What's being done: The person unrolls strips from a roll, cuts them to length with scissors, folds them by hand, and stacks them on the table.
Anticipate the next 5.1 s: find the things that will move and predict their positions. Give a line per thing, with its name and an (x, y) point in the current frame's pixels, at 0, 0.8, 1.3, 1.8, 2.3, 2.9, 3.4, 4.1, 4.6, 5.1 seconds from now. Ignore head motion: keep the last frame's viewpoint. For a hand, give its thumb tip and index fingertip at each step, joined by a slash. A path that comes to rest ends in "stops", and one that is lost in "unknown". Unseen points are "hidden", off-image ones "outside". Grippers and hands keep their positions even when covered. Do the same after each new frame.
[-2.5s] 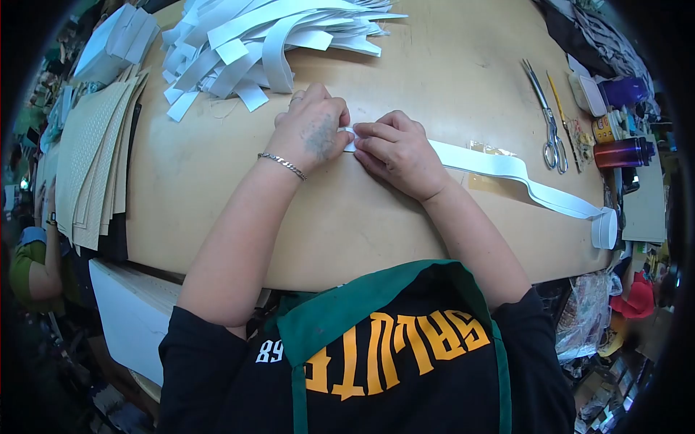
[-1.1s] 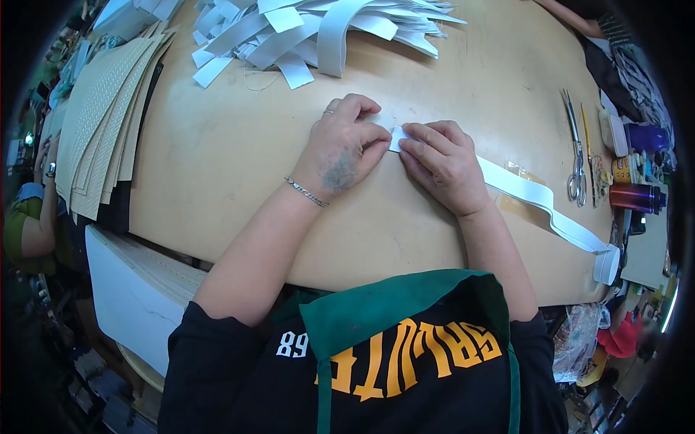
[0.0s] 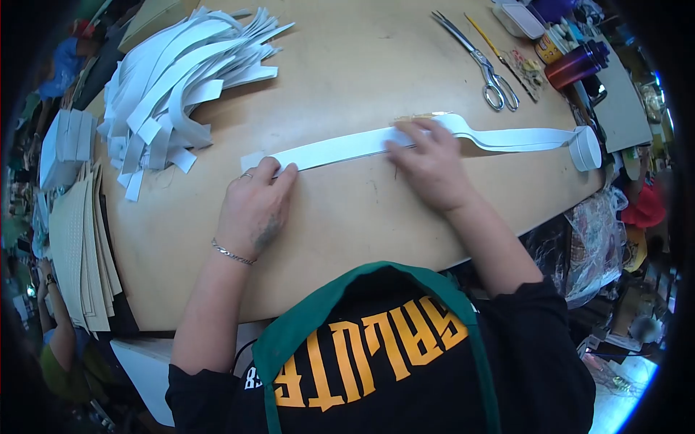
large metal scissors: (482, 62) (482, 62) (482, 62) (482, 62) (485, 71) (460, 241) (449, 225) (440, 207) (440, 206) (547, 134)
roll of white strip: (454, 125) (442, 128) (469, 126) (469, 125) (464, 125) hidden hidden (460, 128) (463, 125) (513, 134)
left hand: (278, 188)/(291, 169) (295, 192)/(312, 160) (309, 174)/(320, 145) (370, 138)/(352, 104) (372, 142)/(352, 102) unknown
right hand: (400, 158)/(394, 145) (449, 153)/(434, 131) (365, 192)/(381, 149) (396, 168)/(407, 132) (490, 87)/(495, 93) (471, 281)/(466, 294) (459, 255)/(449, 280) (443, 237)/(445, 267) (428, 239)/(442, 268) (540, 158)/(535, 172)

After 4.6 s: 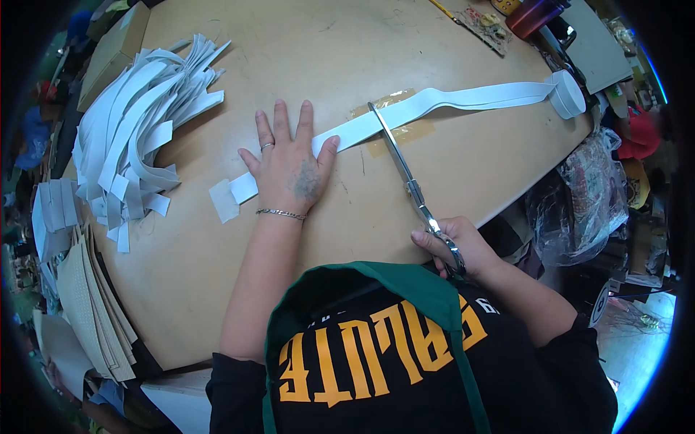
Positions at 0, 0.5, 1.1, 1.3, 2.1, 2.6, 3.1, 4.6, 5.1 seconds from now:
large metal scissors: (416, 193) (516, 90) (437, 28) stops
roll of white strip: (426, 100) (482, 97) (482, 97) (487, 92) (499, 103) (496, 97) (517, 98) (471, 164) (405, 152)
short white strip: hidden (315, 149) (314, 147) (314, 147) (304, 154) (101, 112) hidden hidden hidden
right hand: (409, 231)/(432, 256) (513, 120)/(512, 136) (386, 109)/(380, 86) (375, 137)/(372, 117) (356, 127)/(356, 112) (398, 130)/(391, 112) (413, 147)/(407, 132) (291, 222)/(277, 197) (285, 184)/(290, 181)

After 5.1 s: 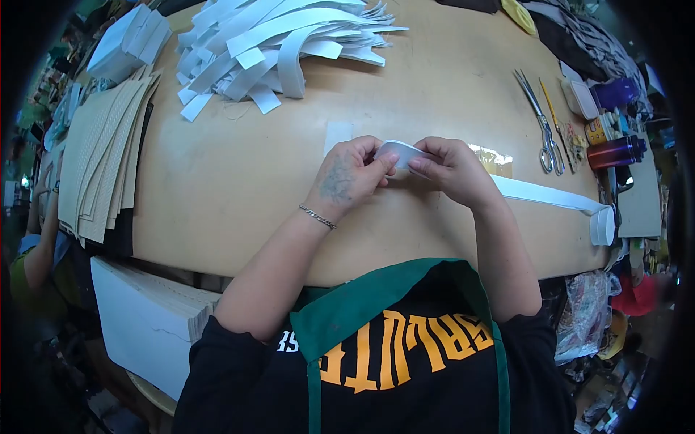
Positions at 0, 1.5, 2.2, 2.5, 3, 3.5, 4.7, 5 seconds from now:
roll of white strip: (527, 191) (471, 155) (468, 149) (465, 150) (467, 152) (468, 152) (518, 159) (515, 168)
left hand: (398, 155)/(391, 165) (350, 153)/(344, 151) (352, 155)/(342, 144) (353, 155)/(342, 142) (357, 156)/(350, 132) (359, 154)/(350, 131) (366, 162)/(375, 152) (363, 154)/(381, 148)
right hand: (411, 162)/(410, 162) (369, 141)/(375, 138) (371, 140)/(374, 137) (367, 139)/(373, 135) (364, 138)/(368, 135) (365, 138)/(371, 136) (396, 142)/(404, 124) (491, 163)/(498, 158)

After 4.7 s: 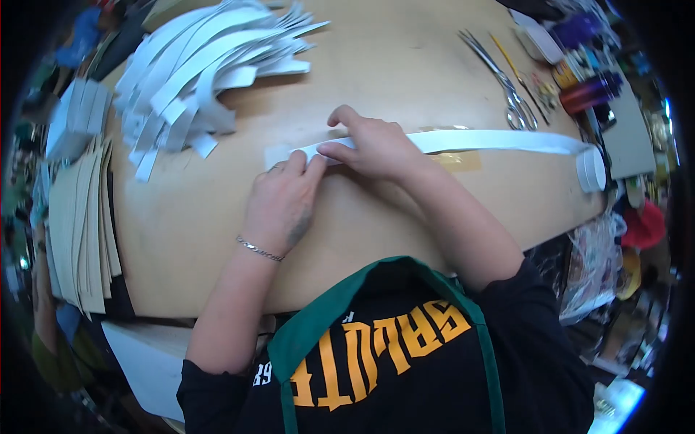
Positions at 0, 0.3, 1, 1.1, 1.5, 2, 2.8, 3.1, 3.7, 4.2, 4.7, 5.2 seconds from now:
large metal scissors: (505, 85) (505, 85) (505, 85) (505, 85) (505, 85) (510, 91) (464, 243) (461, 239) (458, 223) (459, 220) (457, 220) (461, 212)
roll of white strip: (467, 139) (465, 144) (459, 141) (461, 139) (470, 140) (480, 142) hidden hidden hidden (478, 143) (493, 145) (509, 146)
left hand: (307, 182)/(314, 169) (303, 174)/(320, 161) (420, 145)/(415, 112) (418, 140)/(407, 102) unknown
right hand: (335, 150)/(341, 127) (449, 141)/(456, 132) (450, 145)/(454, 135) (448, 144)/(457, 136) (479, 112)/(488, 107) (515, 108)/(518, 114) (472, 281)/(461, 299) (467, 279)/(457, 297) (465, 248)/(453, 278) (460, 248)/(457, 279) (447, 252)/(454, 281) (469, 240)/(463, 274)

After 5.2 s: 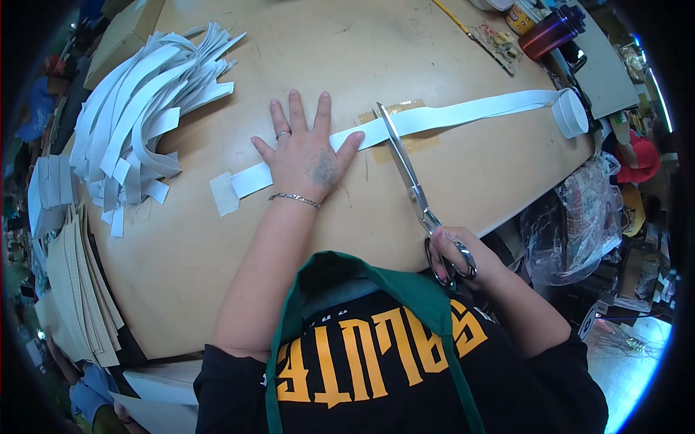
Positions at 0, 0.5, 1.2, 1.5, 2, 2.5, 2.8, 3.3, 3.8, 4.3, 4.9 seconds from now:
large metal scissors: (419, 199) (425, 192) (432, 37) stops
roll of white strip: (462, 111) (480, 110) (480, 110) (503, 95) (497, 102) (497, 102) (497, 102) (509, 103) (475, 137) (453, 151) (464, 158)
short white strip: hidden (311, 153) (319, 152) (319, 152) (320, 152) (305, 157) (135, 107) hidden hidden hidden hidden
right hand: (431, 230)/(437, 263) (426, 228)/(441, 252) (436, 88)/(429, 52) (410, 91)/(406, 65) (383, 145)/(376, 126) (369, 150)/(372, 135) (410, 117)/(409, 84) (418, 130)/(421, 121) (551, 102)/(558, 76) (558, 126)/(559, 99) (312, 216)/(300, 188)

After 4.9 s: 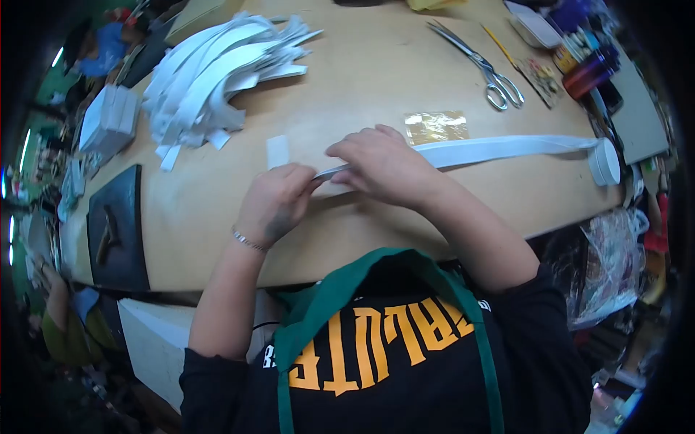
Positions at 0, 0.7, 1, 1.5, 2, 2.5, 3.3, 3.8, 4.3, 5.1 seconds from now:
roll of white strip: (483, 149) (465, 151) (439, 133) (422, 130) (411, 123) (414, 122) (408, 122) (423, 119) (426, 124) (393, 125)
left hand: (315, 180)/(309, 179) (318, 153)/(323, 162) (299, 148)/(305, 157) (283, 160)/(274, 155) (288, 160)/(281, 160) (292, 164)/(292, 156) (288, 159)/(288, 154) (287, 160)/(292, 147) (292, 158)/(293, 150) (286, 161)/(278, 150)
right hand: (349, 179)/(345, 154) (339, 150)/(345, 155) (305, 145)/(307, 138) (306, 141)/(312, 136) (304, 141)/(307, 139) (304, 142)/(307, 140) (301, 140)/(305, 138) (311, 144)/(316, 130) (429, 125)/(435, 115) (305, 155)/(298, 144)

